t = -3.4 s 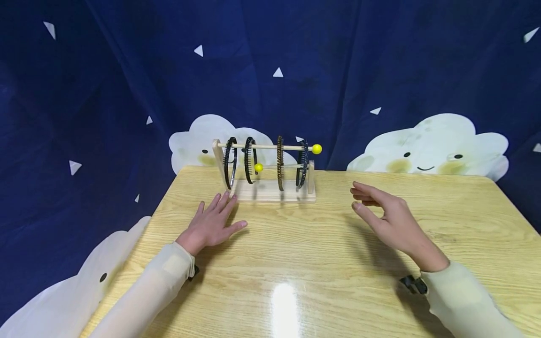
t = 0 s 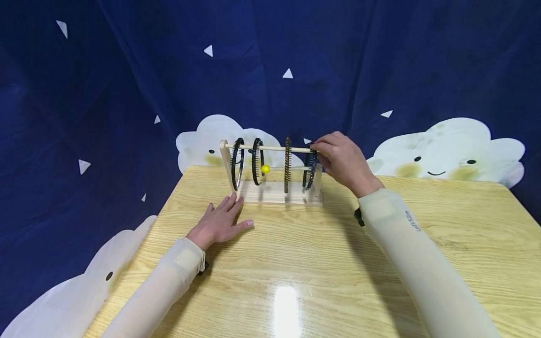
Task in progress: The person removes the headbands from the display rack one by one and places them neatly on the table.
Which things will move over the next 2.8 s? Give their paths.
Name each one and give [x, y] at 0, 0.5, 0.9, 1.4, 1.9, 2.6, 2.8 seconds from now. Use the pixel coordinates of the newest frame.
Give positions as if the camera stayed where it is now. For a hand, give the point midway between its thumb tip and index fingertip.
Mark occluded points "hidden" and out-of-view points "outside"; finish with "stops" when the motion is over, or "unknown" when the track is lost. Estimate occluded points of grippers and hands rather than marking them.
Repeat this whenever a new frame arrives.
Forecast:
black toothed headband: [311, 166] [313, 166] [314, 160] [314, 151] [315, 144] [321, 137] [323, 134]
right hand: [317, 151] [317, 149] [317, 142] [319, 133] [320, 128] [329, 116] [332, 113]

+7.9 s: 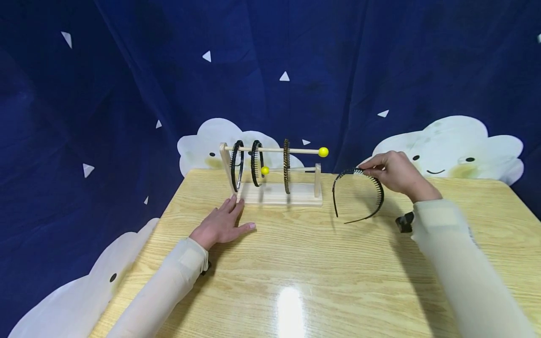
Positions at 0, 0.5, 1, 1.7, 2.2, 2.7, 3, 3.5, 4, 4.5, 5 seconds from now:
black toothed headband: [358, 192] [356, 201] [355, 206] [351, 207] [350, 209] stops
right hand: [364, 171] [358, 181] [354, 186] [347, 187] [346, 190] stops

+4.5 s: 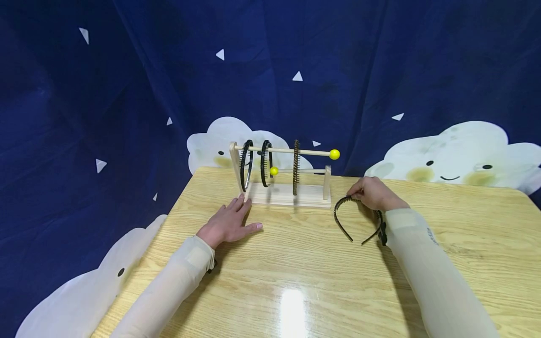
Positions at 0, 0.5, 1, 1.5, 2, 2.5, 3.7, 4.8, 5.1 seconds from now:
right hand: [352, 197] [352, 193] [354, 187] [354, 181] [354, 173] [354, 167] [348, 153] [320, 150] [312, 151]

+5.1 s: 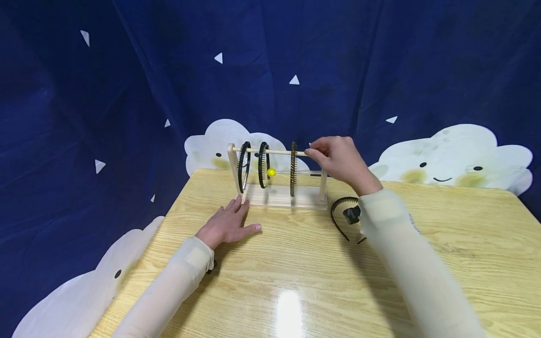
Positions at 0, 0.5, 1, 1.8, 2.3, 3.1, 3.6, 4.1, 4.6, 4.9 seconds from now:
brown-gold toothed headband: [293, 169] [293, 169] [293, 169] [296, 167] [296, 165] [297, 158] [299, 151] [303, 145] [306, 141] [310, 138]
right hand: [309, 152] [297, 153] [292, 156] [294, 156] [296, 152] [299, 145] [304, 137] [312, 132] [320, 127] [326, 126]

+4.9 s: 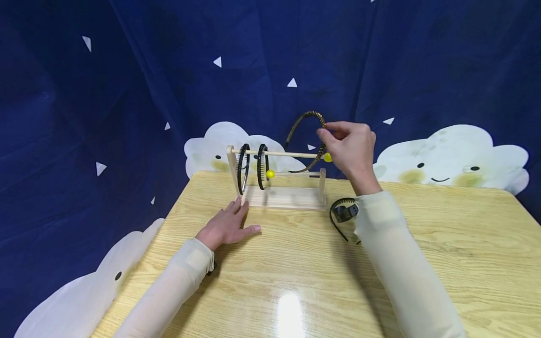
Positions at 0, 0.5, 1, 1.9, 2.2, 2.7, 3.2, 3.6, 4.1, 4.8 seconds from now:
brown-gold toothed headband: [308, 140] [312, 139] [312, 142] [310, 151] [310, 156] [311, 165] [310, 175] [308, 184] [305, 194] [303, 203]
right hand: [324, 127] [331, 127] [335, 132] [339, 139] [338, 143] [335, 149] [331, 155] [327, 163] [321, 172] [318, 180]

